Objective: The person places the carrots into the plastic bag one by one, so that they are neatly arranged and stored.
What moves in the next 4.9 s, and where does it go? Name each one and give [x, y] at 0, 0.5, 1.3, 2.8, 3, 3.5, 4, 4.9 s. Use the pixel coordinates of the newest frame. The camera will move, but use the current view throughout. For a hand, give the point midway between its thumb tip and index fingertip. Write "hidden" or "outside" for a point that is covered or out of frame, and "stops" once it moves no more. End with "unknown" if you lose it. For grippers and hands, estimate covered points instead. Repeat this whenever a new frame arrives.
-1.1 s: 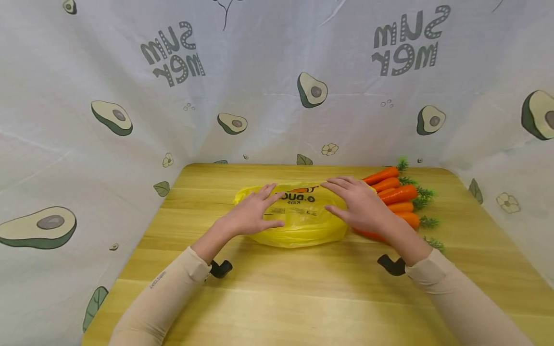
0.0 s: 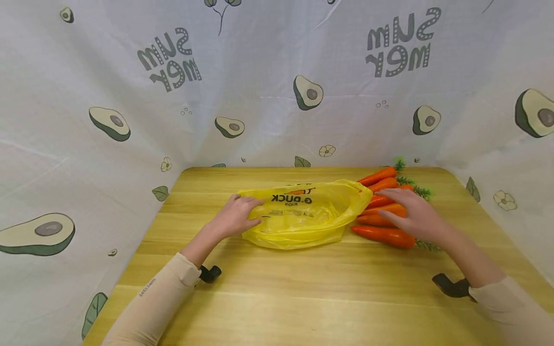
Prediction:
left hand: [272, 214] [272, 220] [273, 224] [273, 225] stops
right hand: [388, 206] [397, 216] [406, 231] [404, 237] stops

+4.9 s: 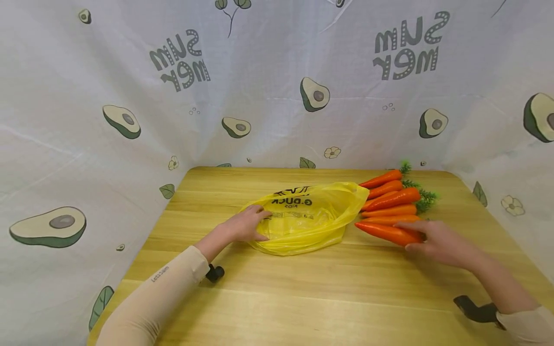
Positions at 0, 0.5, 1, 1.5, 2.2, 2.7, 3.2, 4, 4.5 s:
red-orange toy carrot: [391, 234] [384, 230] [365, 221] [337, 214] [313, 204] [307, 204] [310, 200] [304, 202] [304, 194]
right hand: [412, 238] [405, 233] [384, 226] [356, 218] [331, 208] [324, 205] [328, 200] [323, 198] [324, 193]

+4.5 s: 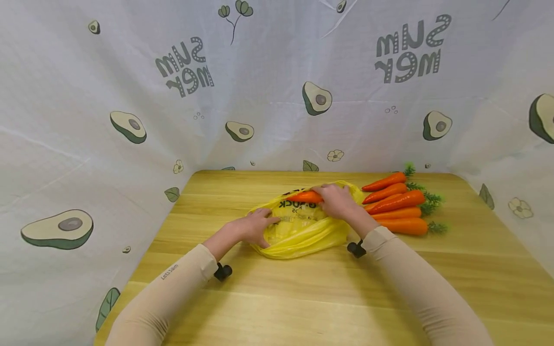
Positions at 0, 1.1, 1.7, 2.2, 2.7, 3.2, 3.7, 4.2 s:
right hand: [327, 196] [322, 201] [323, 199] [323, 199] [337, 199] [357, 205] [373, 214] [393, 222]

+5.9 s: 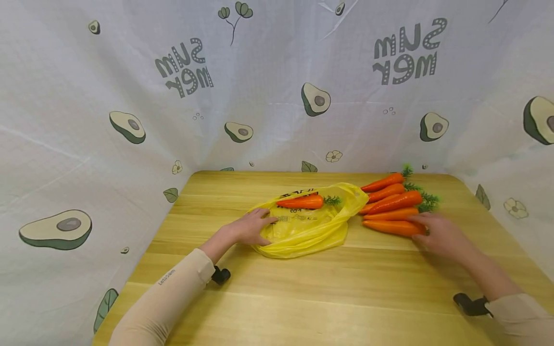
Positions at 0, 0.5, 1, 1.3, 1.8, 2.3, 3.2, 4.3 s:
light orange toy carrot: [396, 228] [395, 227] [392, 226] [389, 222] [374, 217] [358, 212] [323, 207] [305, 207]
right hand: [422, 230] [422, 230] [419, 231] [416, 228] [402, 222] [379, 215] [343, 209] [324, 209]

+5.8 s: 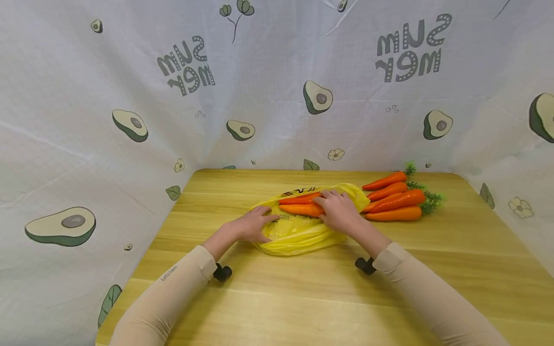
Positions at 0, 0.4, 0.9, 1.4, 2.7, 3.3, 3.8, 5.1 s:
right hand: [326, 210] [327, 209] [320, 221] [325, 226] [329, 212] [324, 203] [328, 190] [316, 197]

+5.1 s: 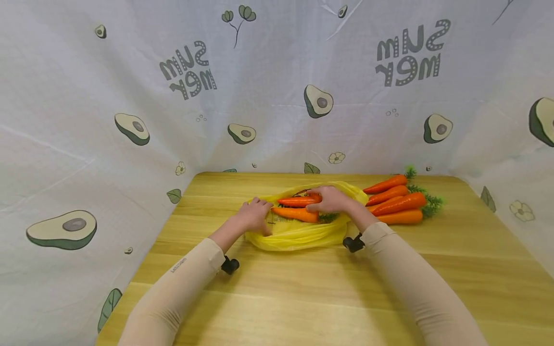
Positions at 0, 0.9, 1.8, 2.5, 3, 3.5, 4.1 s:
right hand: [316, 200] [321, 198] [316, 217] [319, 208] [320, 207] [333, 202] [363, 196]

